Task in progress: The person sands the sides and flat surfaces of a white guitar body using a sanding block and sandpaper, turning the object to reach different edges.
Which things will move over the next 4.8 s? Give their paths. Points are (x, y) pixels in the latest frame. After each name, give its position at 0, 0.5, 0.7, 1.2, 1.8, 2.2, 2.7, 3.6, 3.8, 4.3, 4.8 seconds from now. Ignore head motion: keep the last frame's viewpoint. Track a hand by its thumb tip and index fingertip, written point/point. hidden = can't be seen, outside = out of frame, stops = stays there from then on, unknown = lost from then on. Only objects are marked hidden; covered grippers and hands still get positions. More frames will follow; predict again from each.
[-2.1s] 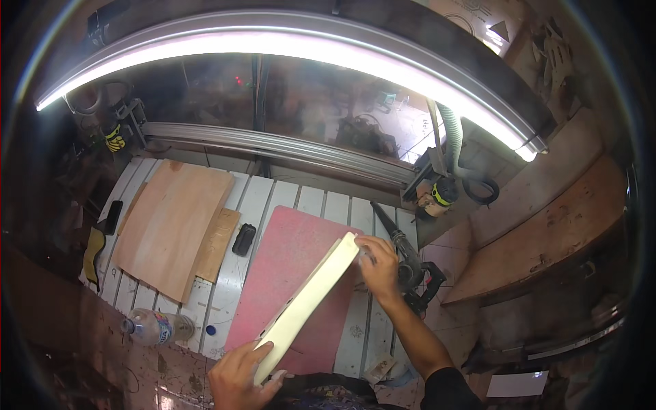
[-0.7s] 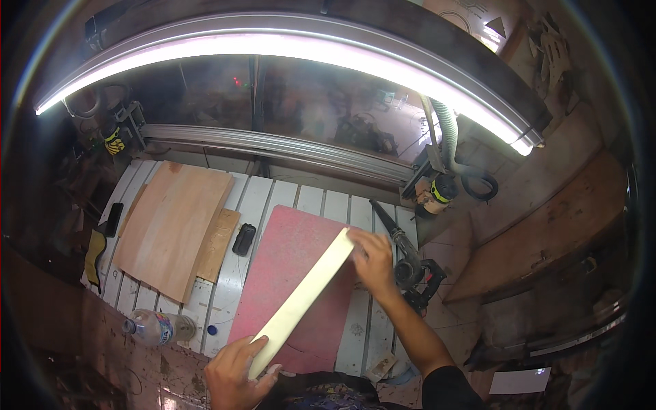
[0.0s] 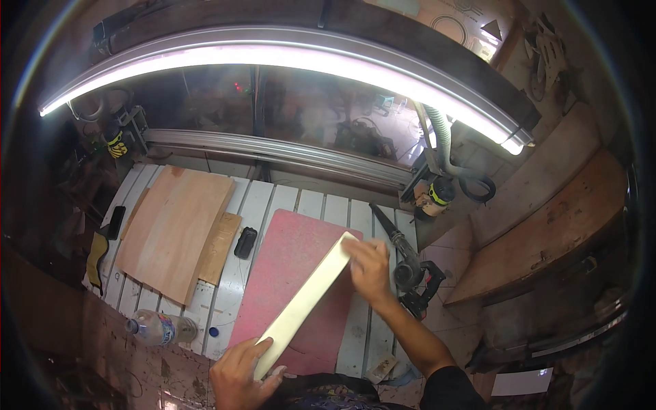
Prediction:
small piece of sandpaper: (352, 256) (360, 247) (346, 258) (336, 258) (333, 258) (355, 257) (341, 266) (345, 265) (342, 263) (351, 258) (360, 244)
right hand: (355, 257)/(344, 246) (363, 247)/(351, 236) (357, 258)/(344, 246) (353, 262)/(335, 253) (346, 270)/(329, 261) (366, 265)/(353, 252) (355, 276)/(338, 265) (359, 272)/(345, 256) (357, 273)/(344, 256) (360, 267)/(348, 251) (365, 260)/(354, 242)

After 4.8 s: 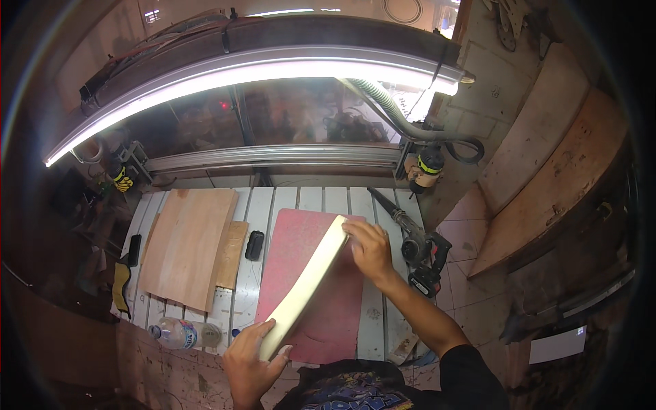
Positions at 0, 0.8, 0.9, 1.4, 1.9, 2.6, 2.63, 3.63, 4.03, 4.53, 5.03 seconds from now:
white guitar body: (304, 284) (306, 287) (306, 287) (303, 286) (301, 293) (305, 286) (306, 285) (284, 294) (283, 295) (283, 297) (285, 304)
small piece of sandpaper: (351, 227) (354, 232) (342, 246) (340, 227) (313, 274) (301, 292) (301, 292) (282, 320) (282, 319) (281, 317) (249, 352)
left hand: (289, 350)/(271, 325) (290, 352)/(273, 327) (290, 350)/(272, 327) (288, 349)/(271, 326) (290, 354)/(272, 331) (281, 349)/(260, 322) (280, 348)/(260, 320) (232, 354)/(234, 301) (219, 358)/(227, 296) (210, 364)/(227, 302) (209, 367)/(232, 303)
right hand: (359, 241)/(344, 225) (362, 239)/(349, 224) (351, 252)/(336, 241) (346, 245)/(330, 236) (331, 278)/(314, 272) (322, 309)/(296, 288) (316, 319)/(290, 297) (280, 330)/(258, 309) (277, 326)/(252, 307) (283, 328)/(258, 312) (280, 347)/(252, 335)

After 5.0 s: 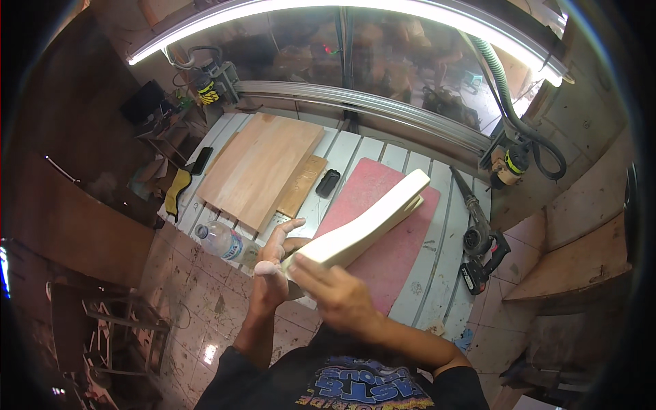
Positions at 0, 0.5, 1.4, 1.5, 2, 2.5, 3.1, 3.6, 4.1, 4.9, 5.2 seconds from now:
small piece of sandpaper: (294, 275) (350, 255) (341, 272) (315, 284) (320, 286) (345, 279) (321, 289) (348, 270) (343, 266) (394, 216) (370, 226)
left hand: (253, 271)/(296, 221) (259, 278)/(301, 227) (294, 284)/(310, 235) (303, 279)/(312, 235) (296, 291)/(314, 239) (293, 292)/(315, 239) (289, 286)/(314, 238) (281, 290)/(313, 238) (273, 289)/(308, 234) (331, 275)/(306, 237) (328, 275)/(307, 240)
right hand: (327, 281)/(306, 257) (350, 264)/(337, 241) (339, 282)/(332, 261) (333, 292)/(321, 273) (342, 294)/(326, 274) (346, 290)/(334, 267) (342, 293)/(326, 273) (347, 285)/(332, 266) (343, 284)/(328, 261) (403, 228)/(393, 200) (392, 237)/(377, 216)

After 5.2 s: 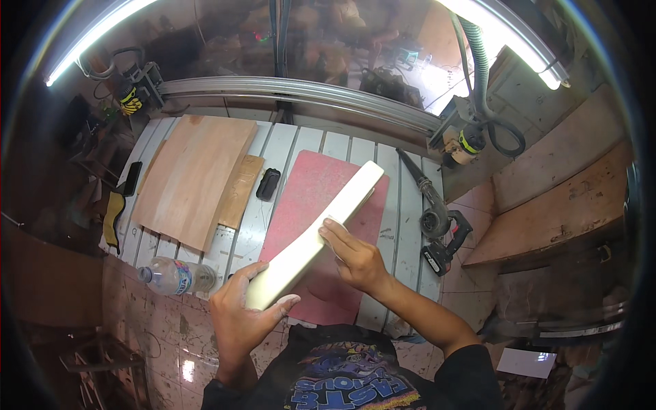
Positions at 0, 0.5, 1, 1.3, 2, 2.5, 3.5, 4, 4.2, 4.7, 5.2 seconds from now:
white guitar body: (315, 238) (329, 268) (322, 277) (322, 277) (324, 278) (322, 278) (334, 260) (331, 257) stops
small piece of sandpaper: (327, 232) (330, 273) (336, 287) (346, 266) (395, 223) (420, 199) (374, 235) (346, 255) (336, 274) (342, 261) (391, 191)
left hand: (296, 300)/(264, 266) (313, 341)/(303, 298) (331, 354)/(292, 295) (329, 350)/(282, 289) (337, 357)/(324, 305) (337, 358)/(320, 303) (313, 338)/(286, 280) (305, 333)/(278, 276) (307, 335)/(280, 277) (307, 335)/(283, 279) (300, 326)/(281, 279)
right hand: (353, 239)/(333, 220) (356, 285)/(328, 262) (373, 316)/(332, 298) (366, 302)/(334, 283) (412, 243)/(386, 226) (430, 222)/(417, 198) (386, 248)/(367, 223) (364, 268)/(345, 246) (367, 274)/(345, 253) (366, 272)/(345, 252) (402, 219)/(390, 195)

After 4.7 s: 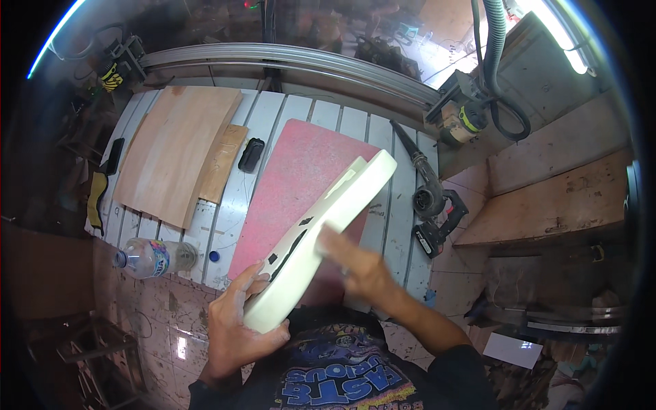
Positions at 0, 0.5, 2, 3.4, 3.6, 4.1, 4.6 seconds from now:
small piece of sandpaper: (325, 241) (381, 165) (365, 240) (364, 251) (363, 253) (359, 251) (357, 250)
left hand: (285, 325)/(257, 264) (278, 315)/(255, 262) (297, 333)/(283, 288) (303, 340)/(286, 294) (301, 339)/(284, 292) (296, 336)/(279, 287) (294, 335)/(275, 284)
right hand: (351, 254)/(328, 232) (392, 196)/(380, 169) (363, 239)/(372, 214) (349, 242)/(367, 241) (348, 241)/(367, 239) (344, 236)/(363, 237) (344, 234)/(364, 234)

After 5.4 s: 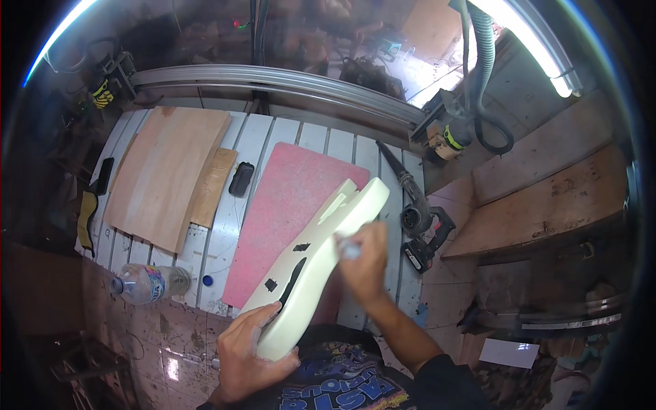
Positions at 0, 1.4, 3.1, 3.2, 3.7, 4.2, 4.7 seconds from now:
small piece of sandpaper: (348, 248) (384, 203) (371, 198) (359, 214) (366, 217) (365, 224) (372, 202)
left hand: (295, 354)/(275, 309) (293, 350)/(271, 314) (290, 341)/(270, 307) (291, 341)/(271, 308) (296, 342)/(277, 308) (298, 341)/(279, 305) (285, 336)/(264, 303)
right hand: (344, 227)/(360, 231) (369, 198)/(383, 207) (356, 203)/(369, 206) (350, 208)/(363, 215) (354, 214)/(367, 219) (356, 212)/(373, 220) (352, 203)/(368, 211)

